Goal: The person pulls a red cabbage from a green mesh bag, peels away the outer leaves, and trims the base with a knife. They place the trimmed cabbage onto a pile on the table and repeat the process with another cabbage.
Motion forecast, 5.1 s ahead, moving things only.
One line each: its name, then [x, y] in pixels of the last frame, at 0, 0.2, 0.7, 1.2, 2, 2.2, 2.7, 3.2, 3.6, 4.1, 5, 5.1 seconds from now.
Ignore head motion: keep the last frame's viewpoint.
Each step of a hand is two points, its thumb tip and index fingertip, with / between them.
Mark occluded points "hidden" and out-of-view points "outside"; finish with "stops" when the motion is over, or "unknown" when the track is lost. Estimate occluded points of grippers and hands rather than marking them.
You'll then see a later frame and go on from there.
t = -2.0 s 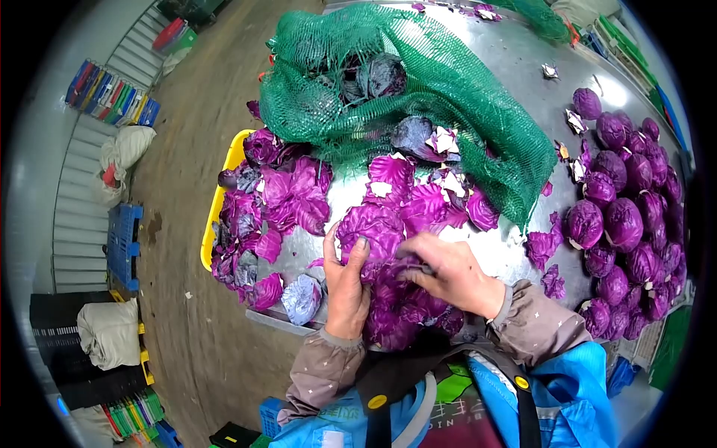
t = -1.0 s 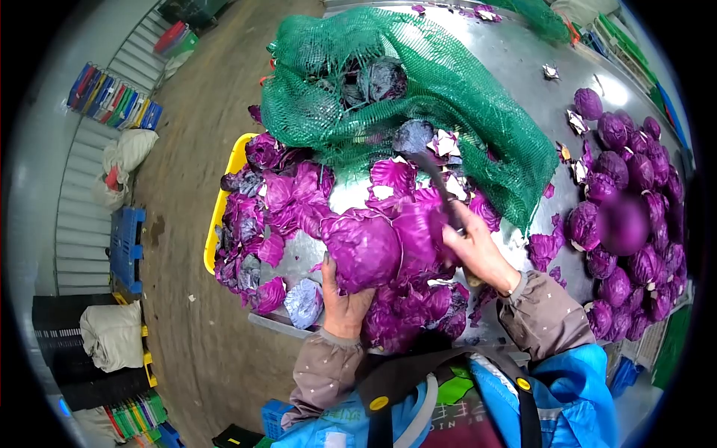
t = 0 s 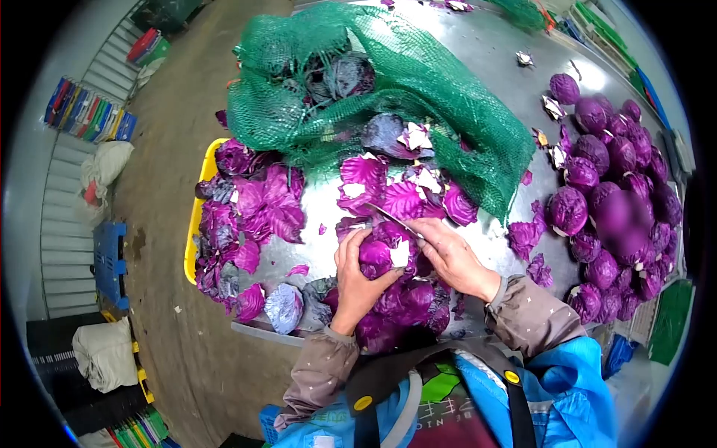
curved knife: [401, 224] [393, 230] [405, 196] [424, 180] [386, 227] [394, 240] [388, 266] [399, 221] [410, 203] [436, 219] [671, 261] [679, 239]
red cabbage: [383, 252] [381, 250] [386, 254] [334, 254] [342, 254] [336, 252] [350, 250] [359, 250] [338, 245] [402, 249] [658, 271] [658, 248]
left hand: [396, 270]/[367, 228] [398, 263]/[363, 225] [405, 265]/[364, 233] [326, 272]/[311, 238] [362, 267]/[316, 234] [356, 267]/[311, 235] [361, 265]/[319, 232] [360, 270]/[335, 226] [360, 261]/[304, 232] [390, 276]/[371, 230] [427, 241]/[417, 211] [422, 212]/[411, 182]
right hand: [417, 247]/[406, 223] [422, 257]/[406, 231] [406, 213]/[405, 191] [415, 229]/[419, 184] [393, 270]/[394, 234] [411, 264]/[412, 244] [406, 283]/[399, 254] [398, 272]/[393, 222] [429, 241]/[422, 226] [431, 270]/[429, 206] [661, 255]/[663, 252] [662, 235]/[663, 234]

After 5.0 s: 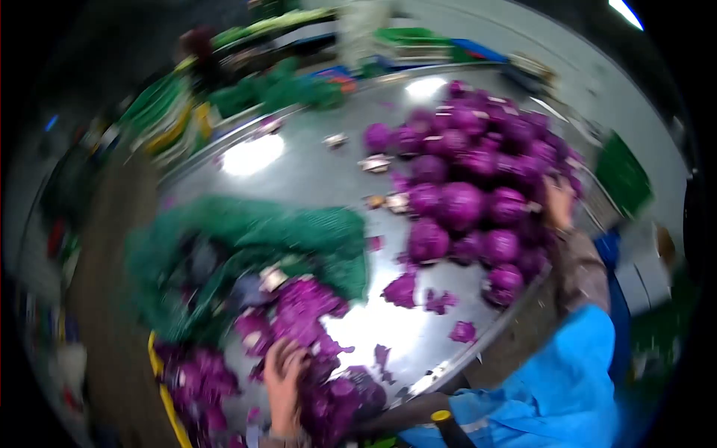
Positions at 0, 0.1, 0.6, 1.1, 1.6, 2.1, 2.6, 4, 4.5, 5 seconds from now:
curved knife: [557, 168] [543, 151] [221, 255] [240, 237] [329, 300] [302, 331] [293, 344] [278, 355] [276, 365] [272, 375]
red cabbage: [551, 190] [529, 182] hidden hidden hidden hidden hidden hidden hidden hidden
red cabbage with grayish outer leaves: hidden hidden [206, 267] [221, 251] [341, 368] [266, 374] [272, 363] [277, 380] [272, 396] [274, 384]
green mesh bag: [244, 258] [244, 258] [244, 258] [207, 252] [221, 254] stops
heap of loose cabbage leaves: [334, 398] [334, 398] [334, 398] [334, 398] [287, 388] [214, 398] stops
left hand: [296, 355]/[284, 337] [282, 338]/[269, 320] [196, 262]/[189, 258] [222, 266]/[206, 246] [335, 381]/[318, 352] [282, 382]/[241, 368] [289, 368]/[251, 360] [299, 379]/[258, 377] [293, 399]/[249, 394] [297, 383]/[250, 381]
right hand: [542, 178]/[544, 173] [524, 169]/[525, 166] [232, 269]/[234, 261] [227, 237]/[232, 243] [326, 309]/[335, 317] [326, 357]/[317, 344] [312, 348]/[299, 345] [294, 360]/[290, 352] [295, 369]/[290, 362] [302, 381]/[274, 371]

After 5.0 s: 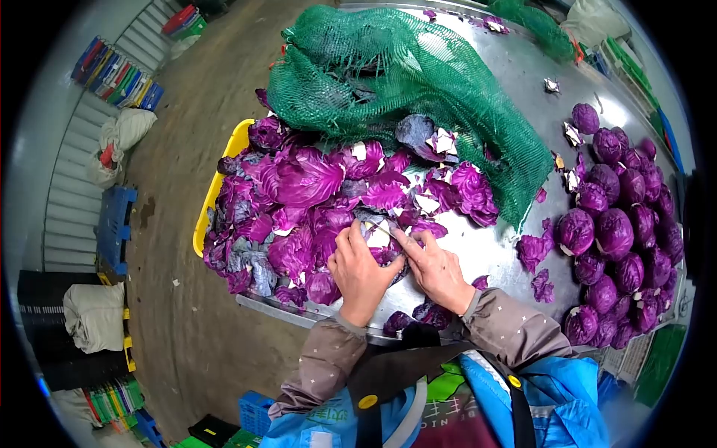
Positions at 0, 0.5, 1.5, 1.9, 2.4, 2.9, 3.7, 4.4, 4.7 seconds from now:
curved knife: [388, 232] [388, 193] [378, 218] [408, 189] [382, 224] [402, 192] [391, 218] [380, 220] [394, 220]
red cabbage with grayish outer leaves: [376, 241] [384, 246] [380, 244] [384, 256] [378, 244] [377, 254] [377, 256] [381, 249] [383, 259]
left hand: [398, 257]/[355, 221] [401, 266]/[369, 225] [400, 257]/[355, 225] [398, 276]/[367, 228] [396, 255]/[351, 224] [394, 269]/[353, 233] [381, 271]/[362, 233] [400, 266]/[363, 231] [399, 281]/[372, 236]
right hand: [410, 260]/[395, 229] [401, 212]/[400, 197] [404, 240]/[383, 215] [413, 205]/[414, 196] [411, 247]/[389, 222] [405, 216]/[406, 190] [401, 241]/[397, 216] [407, 232]/[393, 212] [396, 251]/[401, 225]

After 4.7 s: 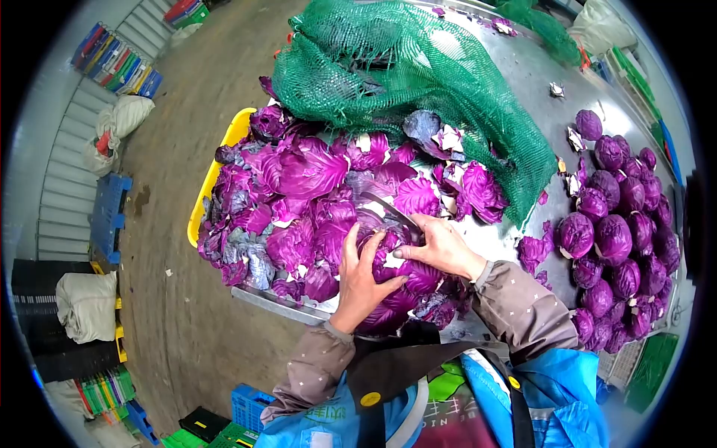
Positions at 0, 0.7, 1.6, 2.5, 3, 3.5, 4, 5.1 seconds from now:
curved knife: [399, 215] [434, 198] [443, 196] [417, 212] [420, 219] [396, 245] [408, 221] [411, 213]
red cabbage with grayish outer leaves: [387, 254] [395, 254] [393, 255] [406, 240] [386, 249] [397, 250] [404, 253] [390, 256]
left hand: [402, 277]/[376, 231] [407, 280]/[374, 225] [401, 277]/[372, 228] [420, 259]/[389, 218] [405, 260]/[369, 228] [417, 264]/[378, 224] [420, 271]/[384, 221] [404, 278]/[375, 236]
right hand: [400, 246]/[405, 220] [435, 225]/[440, 208] [437, 221]/[443, 205] [431, 230]/[424, 206] [433, 240]/[433, 231] [426, 263]/[405, 241] [413, 242]/[421, 221] [421, 241]/[423, 227]

